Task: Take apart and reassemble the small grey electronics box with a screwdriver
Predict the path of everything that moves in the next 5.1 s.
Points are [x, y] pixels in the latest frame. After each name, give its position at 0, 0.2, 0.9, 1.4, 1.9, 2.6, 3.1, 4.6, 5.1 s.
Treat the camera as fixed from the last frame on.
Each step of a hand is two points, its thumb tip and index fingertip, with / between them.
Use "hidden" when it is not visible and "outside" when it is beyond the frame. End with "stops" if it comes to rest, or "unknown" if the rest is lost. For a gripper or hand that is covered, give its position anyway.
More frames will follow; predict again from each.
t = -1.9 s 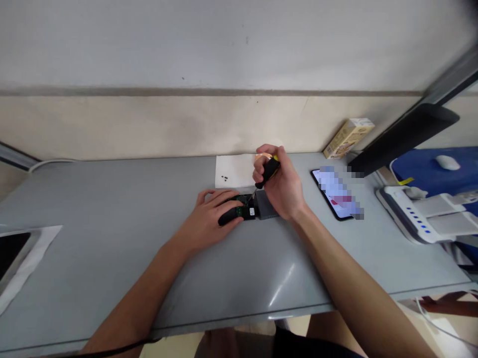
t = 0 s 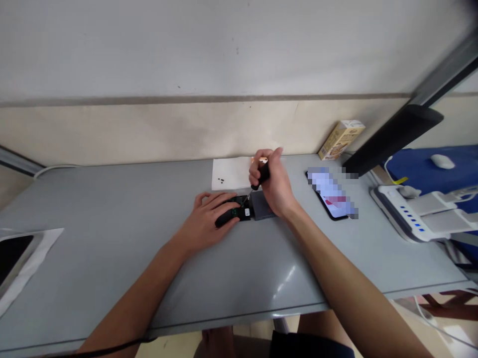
black and yellow screwdriver: [262, 175] [255, 177] [267, 174] [260, 175] [261, 175] [252, 176] [258, 175] [276, 162] [257, 170]
left hand: [235, 216]/[240, 209] [235, 217]/[240, 209] [235, 217]/[241, 208] [235, 217]/[241, 208] [236, 217]/[241, 208] [236, 217]/[241, 208] [235, 218]/[242, 208] [217, 198]/[222, 197] [220, 198]/[221, 194]
right hand: [271, 147]/[258, 162] [267, 151]/[257, 162] [269, 151]/[266, 167] [284, 144]/[262, 165] [284, 143]/[265, 166] [265, 151]/[248, 166] [271, 148]/[254, 157] [288, 150]/[283, 159] [269, 153]/[262, 163]

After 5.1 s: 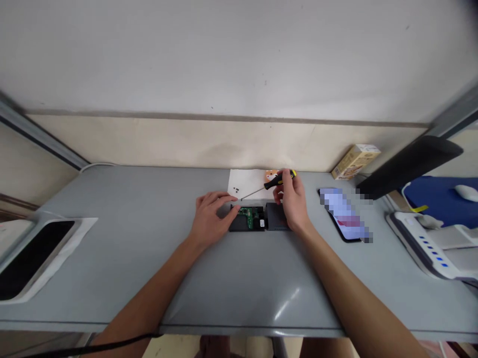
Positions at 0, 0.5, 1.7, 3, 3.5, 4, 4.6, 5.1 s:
black and yellow screwdriver: [273, 183] [267, 185] [263, 191] [251, 188] [253, 192] [257, 189] [255, 185] [251, 188]
left hand: [236, 206]/[237, 202] [234, 204]/[237, 204] [233, 207]/[238, 211] stops
right hand: [286, 169]/[278, 177] [279, 172]/[273, 181] [269, 179]/[265, 182] [250, 168]/[256, 178] [255, 166]/[258, 178] [261, 163]/[260, 176] [268, 162]/[254, 166] [255, 170]/[250, 172]

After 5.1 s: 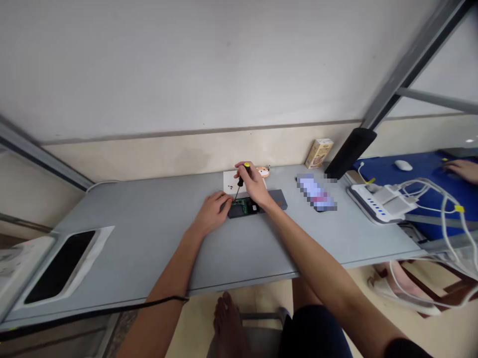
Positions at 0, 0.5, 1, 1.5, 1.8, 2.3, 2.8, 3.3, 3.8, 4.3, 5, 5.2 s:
black and yellow screwdriver: [241, 179] [274, 197] [274, 201] [268, 180] [260, 178] [248, 183] [263, 177] [260, 184] [260, 185] [259, 180] [258, 180] [269, 178]
grey electronics box cover: [275, 200] [268, 202] [263, 205] [249, 207] [249, 207] [248, 203] [246, 198] stops
left hand: [231, 201]/[235, 202] [235, 219]/[235, 195] [236, 221]/[235, 198] [240, 222]/[238, 196] [240, 220]/[238, 202] [234, 205]/[236, 205] [234, 204]/[234, 195] [235, 205]/[233, 197] [235, 205]/[235, 202] [238, 205]/[235, 204] [233, 201]/[231, 202] [232, 200]/[231, 202]
right hand: [242, 166]/[239, 168] [270, 208]/[263, 190] [272, 214]/[262, 201] [258, 177]/[251, 182] [266, 166]/[261, 176] [253, 180]/[249, 182] [272, 165]/[265, 174] [266, 171]/[261, 181] [265, 172]/[260, 182] [266, 170]/[260, 178] [266, 171]/[260, 179] [280, 166]/[273, 174]

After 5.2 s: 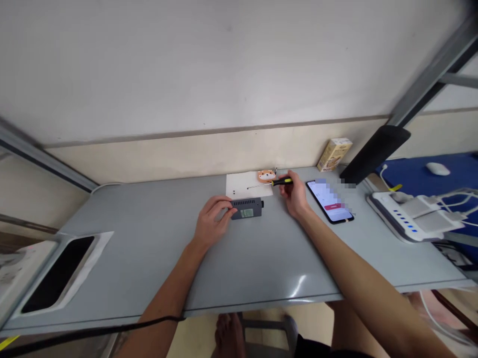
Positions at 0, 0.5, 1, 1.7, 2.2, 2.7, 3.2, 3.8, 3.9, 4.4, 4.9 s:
black and yellow screwdriver: [276, 183] [283, 186] [282, 187] [257, 187] [262, 182] [269, 180] [271, 178] [271, 188] stops
grey electronics box cover: [246, 204] [251, 201] [251, 202] [248, 202] [251, 207] [255, 213] [258, 218] [254, 208] stops
left hand: [233, 209]/[232, 210] [251, 206]/[254, 205] [250, 208]/[257, 203] [250, 211]/[259, 207] [237, 200]/[236, 198] [243, 205]/[244, 204] [246, 221]/[248, 207] [230, 199]/[239, 202] [230, 202]/[237, 202] [229, 208]/[237, 202] [230, 208]/[238, 205]
right hand: [288, 169]/[280, 178] [290, 171]/[287, 179] [290, 170]/[287, 180] [263, 184]/[259, 186] [269, 177]/[263, 180] [281, 170]/[270, 177] [285, 169]/[275, 176] [280, 173]/[273, 183] [279, 174]/[273, 184] stops

